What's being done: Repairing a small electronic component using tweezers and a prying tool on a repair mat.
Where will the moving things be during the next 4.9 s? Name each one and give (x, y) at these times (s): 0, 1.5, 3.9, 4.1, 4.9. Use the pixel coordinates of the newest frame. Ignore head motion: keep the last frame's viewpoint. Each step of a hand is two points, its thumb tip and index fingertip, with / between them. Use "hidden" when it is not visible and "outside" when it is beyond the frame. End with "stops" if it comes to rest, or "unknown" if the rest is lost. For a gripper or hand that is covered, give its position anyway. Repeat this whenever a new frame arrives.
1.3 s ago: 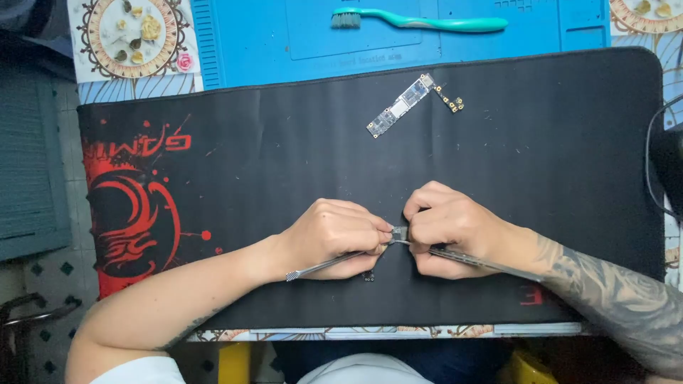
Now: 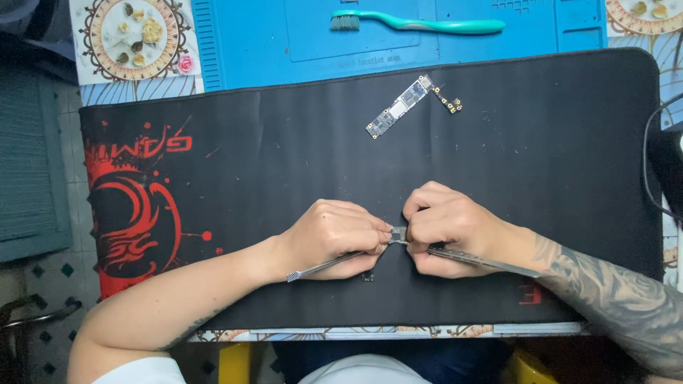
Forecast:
metal tweezers: (474, 259) (476, 262) hidden hidden (435, 232)
narrow phone circuit board: (399, 234) (399, 234) (412, 239) (401, 239) (385, 224)

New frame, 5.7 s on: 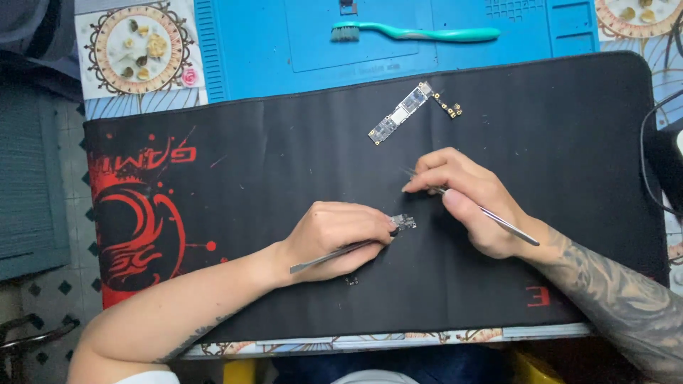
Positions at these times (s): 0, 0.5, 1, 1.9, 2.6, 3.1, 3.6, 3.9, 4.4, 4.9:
metal tweezers: (480, 209) (477, 217) (472, 205) (466, 226) stops
right hand: (444, 189)/(412, 190) (420, 217)/(426, 219) (407, 212)/(424, 214) (403, 223)/(424, 231) stops

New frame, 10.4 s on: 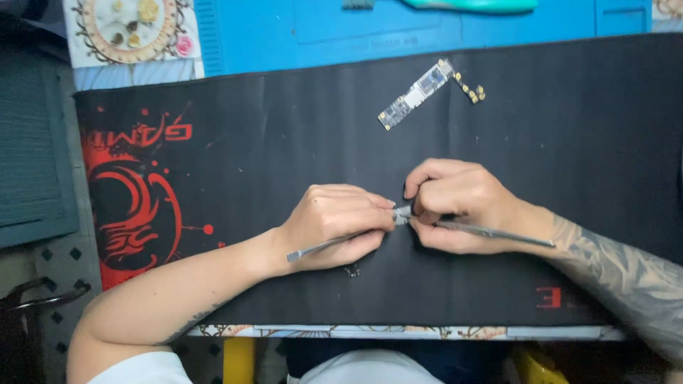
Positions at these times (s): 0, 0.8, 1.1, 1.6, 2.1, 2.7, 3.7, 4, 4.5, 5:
metal tweezers: (485, 231) (487, 238) (485, 233) (483, 235) (486, 240) (481, 238) (487, 212) (483, 219) (487, 223) (484, 224)

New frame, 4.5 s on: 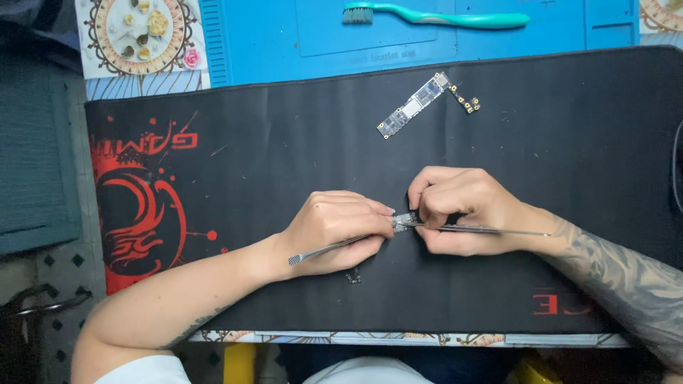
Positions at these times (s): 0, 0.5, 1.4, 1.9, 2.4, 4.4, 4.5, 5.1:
metal tweezers: (480, 229) (478, 231) (478, 233) (478, 233) (479, 235) hidden hidden (502, 230)
metal prying tool: (333, 246) (333, 245) (335, 245) (334, 246) (334, 246) (332, 245) (334, 245) (348, 259)
narrow phone circuit board: (399, 223) (399, 223) (401, 223) (400, 223) (400, 222) (397, 221) (396, 222) (413, 227)
left hand: (378, 228)/(391, 236) (379, 229)/(390, 236) (379, 230)/(392, 237) (380, 229)/(393, 236) (380, 229)/(392, 236) (377, 230)/(390, 232) (375, 231)/(390, 234) (397, 239)/(416, 241)

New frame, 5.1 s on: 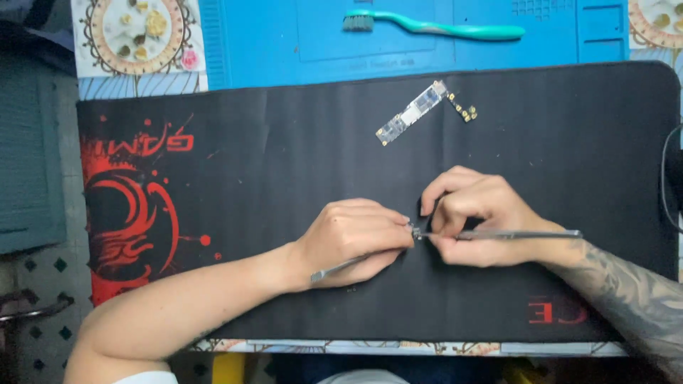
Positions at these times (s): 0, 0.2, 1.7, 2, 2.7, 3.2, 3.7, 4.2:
metal tweezers: (502, 235) (497, 232) (455, 311) (457, 324) (461, 347) (463, 362) (459, 333) (485, 347)
metal prying tool: (348, 263) (346, 262) (342, 266) (349, 262) (337, 274) stops
left hand: (397, 243)/(416, 245) (398, 239)/(414, 239) (402, 240)/(399, 247) stops
right hand: (430, 234)/(453, 242) (428, 227)/(450, 237) (475, 312)/(513, 312) unknown

